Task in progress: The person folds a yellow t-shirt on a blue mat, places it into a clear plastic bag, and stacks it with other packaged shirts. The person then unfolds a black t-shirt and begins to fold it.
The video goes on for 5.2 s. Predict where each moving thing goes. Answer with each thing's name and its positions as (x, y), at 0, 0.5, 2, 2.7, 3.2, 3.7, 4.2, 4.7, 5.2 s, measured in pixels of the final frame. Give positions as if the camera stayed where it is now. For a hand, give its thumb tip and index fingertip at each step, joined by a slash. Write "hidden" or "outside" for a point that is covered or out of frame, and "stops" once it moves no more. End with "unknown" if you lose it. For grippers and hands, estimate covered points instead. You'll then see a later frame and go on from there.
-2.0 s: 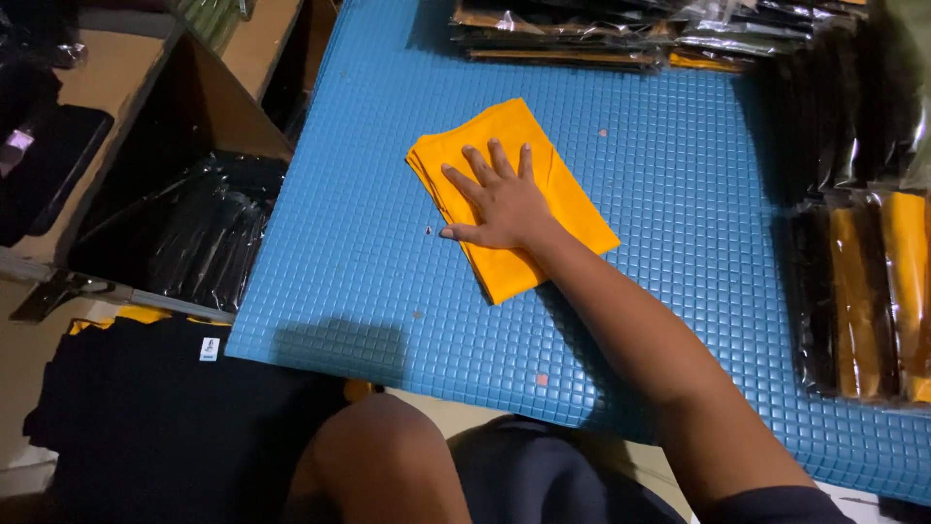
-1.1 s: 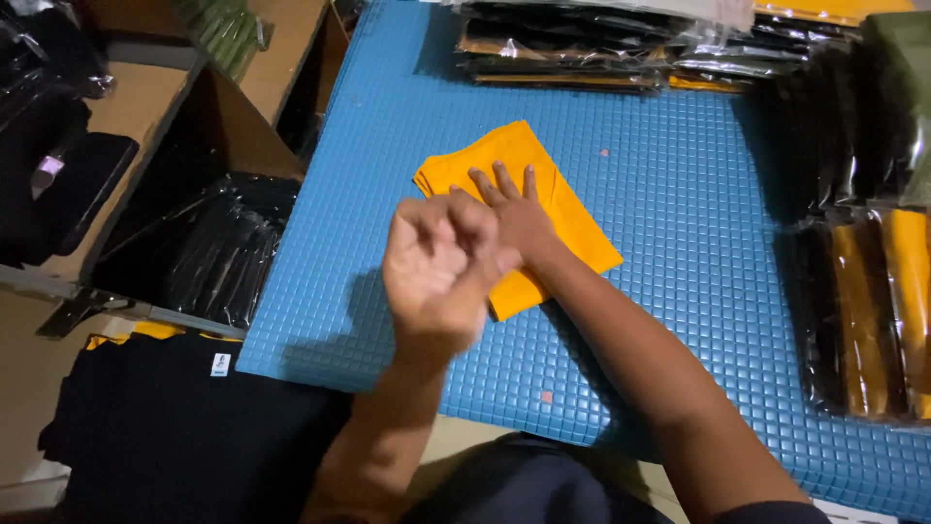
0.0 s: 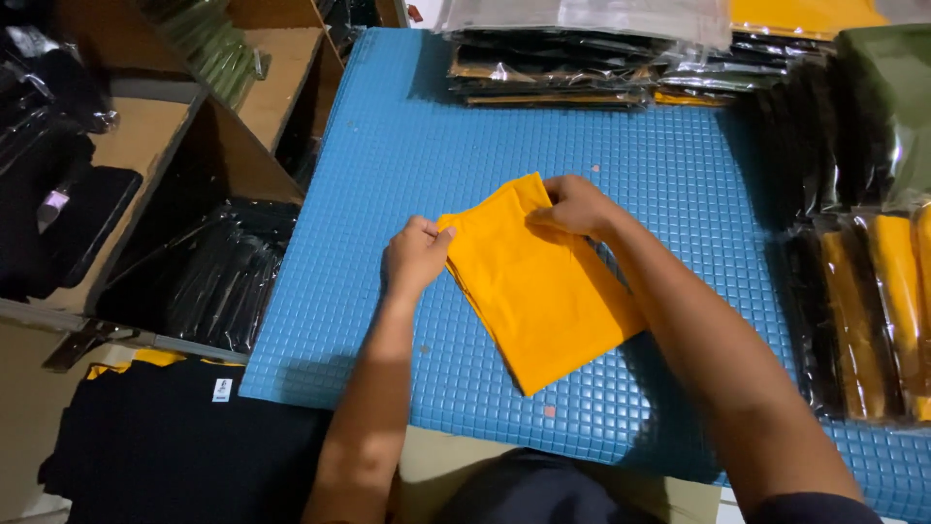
folded yellow t-shirt: (535, 282) (533, 286) (516, 276) (518, 279) (528, 262) (519, 242) (519, 298) stops
left hand: (449, 231)/(436, 234) (445, 218)/(433, 222) (521, 312)/(504, 259) (449, 286)/(435, 272) (440, 242)/(438, 234) (447, 255)/(459, 242) (446, 221)/(451, 219) (452, 247)/(448, 231) (502, 299)/(456, 248)
right hand: (531, 219)/(531, 209) (542, 194)/(558, 216) (524, 308)/(517, 248) (544, 316)/(550, 260) (507, 359)/(499, 333) (592, 292)/(582, 282) (625, 220)/(627, 205) (587, 251)/(594, 221) (545, 328)/(566, 244)

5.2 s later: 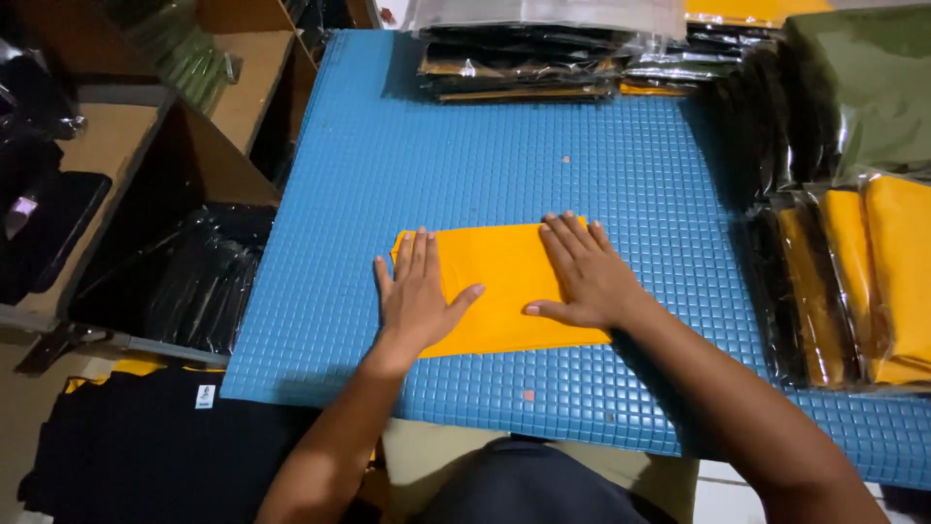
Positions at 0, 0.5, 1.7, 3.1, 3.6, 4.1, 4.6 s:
folded yellow t-shirt: (498, 285) (493, 279) (530, 269) (527, 269) (472, 265) stops
left hand: (478, 282)/(432, 236) (476, 289)/(467, 268) (501, 260)/(495, 235) (485, 217)/(464, 181) (459, 214)/(490, 198) (443, 210)/(471, 199) (452, 214)/(473, 202)
right hand: (522, 309)/(540, 227) (516, 316)/(522, 250) (548, 238)/(557, 195) (573, 218)/(600, 173) (519, 202)/(523, 203) (525, 3)/outside (563, 3)/outside

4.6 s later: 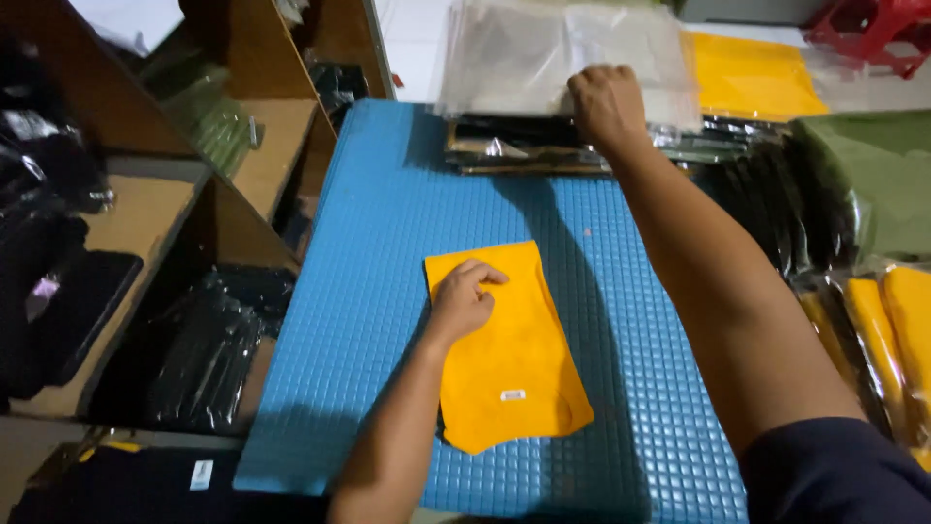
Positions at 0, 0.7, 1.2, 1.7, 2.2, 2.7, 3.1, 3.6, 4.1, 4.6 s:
clear plastic bag: (567, 61) (541, 282) (534, 283) (534, 284) (540, 281) (531, 281) (530, 276) (540, 289) (541, 284) (540, 262)
left hand: (483, 298)/(505, 286) (431, 265)/(475, 279) (441, 278)/(450, 287) (433, 273)/(436, 288) (443, 262)/(449, 263) (417, 254)/(423, 251) (412, 259)/(417, 259) (419, 281)/(422, 282) (413, 268)/(407, 278) (427, 259)/(413, 257)
right hand: (587, 107)/(578, 101) (567, 338)/(568, 343) (603, 314)/(628, 278) (606, 315)/(634, 288) (611, 299)/(637, 272) (621, 252)/(630, 247) (622, 247)/(629, 249) (629, 247)/(635, 247) (633, 252)/(637, 254) (642, 230)/(638, 252)

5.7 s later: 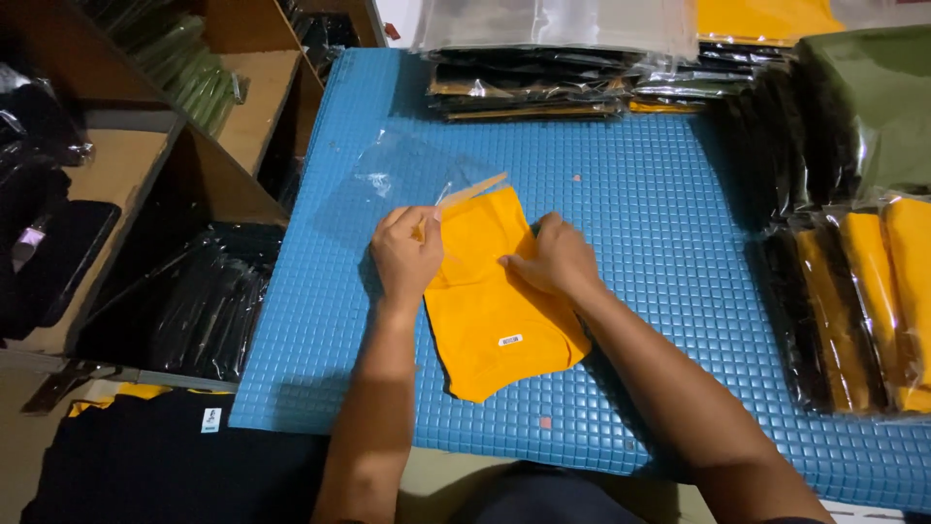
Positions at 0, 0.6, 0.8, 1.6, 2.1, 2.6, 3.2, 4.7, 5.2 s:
folded yellow t-shirt: (498, 294) (472, 312) (502, 307) (599, 280) (617, 283) (568, 301) (538, 294) (554, 305) (545, 306)
left hand: (433, 213)/(439, 216) (421, 212)/(427, 214) (416, 213)/(421, 215) (447, 215)/(452, 209) (466, 214)/(465, 194) (466, 217)/(468, 199) (465, 217)/(470, 201) (477, 229)/(490, 208) (491, 245)/(492, 204)
right hand: (502, 262)/(542, 231) (493, 297)/(512, 255) (529, 290)/(536, 239) (632, 251)/(613, 203) (666, 265)/(651, 209) (577, 260)/(546, 229) (527, 215)/(526, 195) (493, 249)/(500, 250) (476, 259)/(476, 243)

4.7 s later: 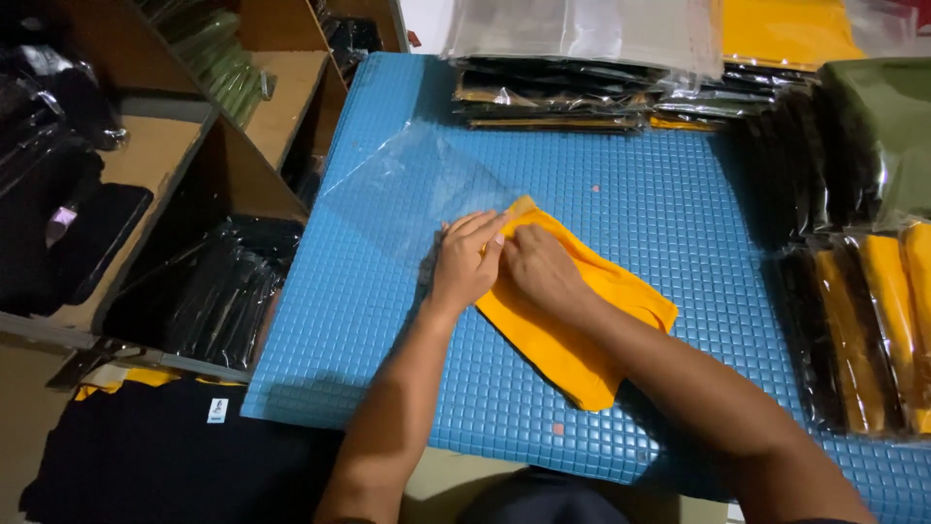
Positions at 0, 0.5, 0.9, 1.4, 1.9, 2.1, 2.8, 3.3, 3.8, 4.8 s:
folded yellow t-shirt: (567, 309) (558, 310) (574, 345) (565, 350) (559, 328) (552, 323) (535, 317) (558, 376) (540, 349) (545, 328)
clear plastic bag: (422, 196) (417, 194) (471, 201) (465, 205) (467, 205) (466, 206) (470, 206) (511, 235) (495, 237) (522, 238)
left hand: (497, 230)/(510, 209) (510, 246)/(512, 206) (496, 293)/(489, 259) (489, 284)/(486, 290) (489, 286)/(484, 292) (487, 286)/(483, 297) (491, 294)/(487, 308) (484, 320)/(466, 320) (471, 326)/(461, 330) (508, 349)/(483, 293)
right hand: (509, 251)/(516, 253) (491, 260)/(491, 244) (544, 267)/(547, 240) (516, 253)/(524, 237) (519, 255)/(508, 230) (498, 249)/(502, 239) (489, 236)/(495, 223) (544, 286)/(541, 272) (511, 268)/(502, 255) (519, 242)/(514, 231)

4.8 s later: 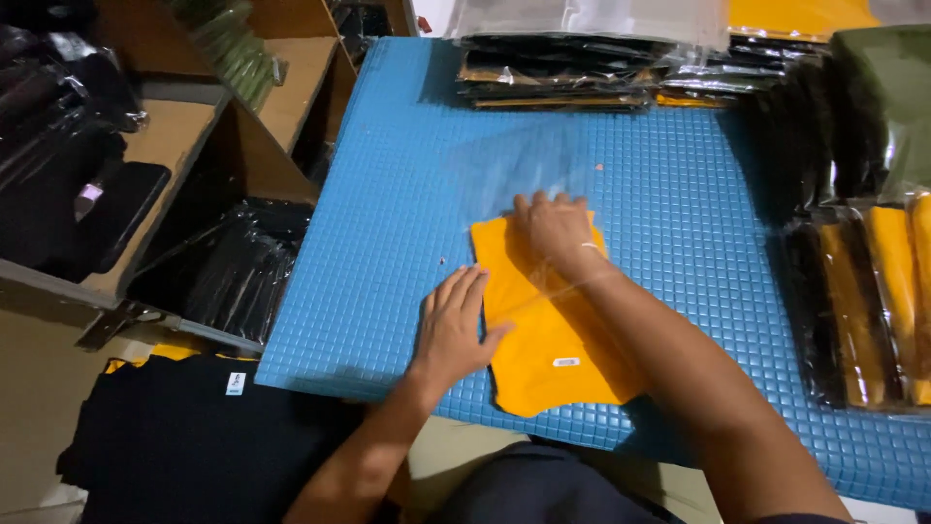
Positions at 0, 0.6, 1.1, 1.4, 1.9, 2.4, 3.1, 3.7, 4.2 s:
folded yellow t-shirt: (550, 309) (554, 286) (548, 272) (544, 263) (547, 251) (542, 238) (548, 245) (548, 247) (557, 244)
clear plastic bag: (527, 218) (549, 212) (547, 209) (546, 210) (547, 206) (542, 205) (551, 211) (550, 211) (565, 217)
left hand: (511, 326)/(488, 272) (503, 297)/(507, 267) (503, 296)/(504, 265) (504, 297)/(506, 266) (506, 296)/(507, 265) (505, 295)/(507, 265) (506, 291)/(508, 264) (484, 264)/(488, 275) (504, 270)/(498, 281)
right hand: (525, 223)/(520, 213) (525, 223)/(526, 205) (534, 197)/(541, 192) (543, 192)/(541, 181) (526, 195)/(519, 170) (523, 167)/(520, 163) (547, 224)/(574, 195) (558, 238)/(562, 207) (561, 267)/(581, 223)

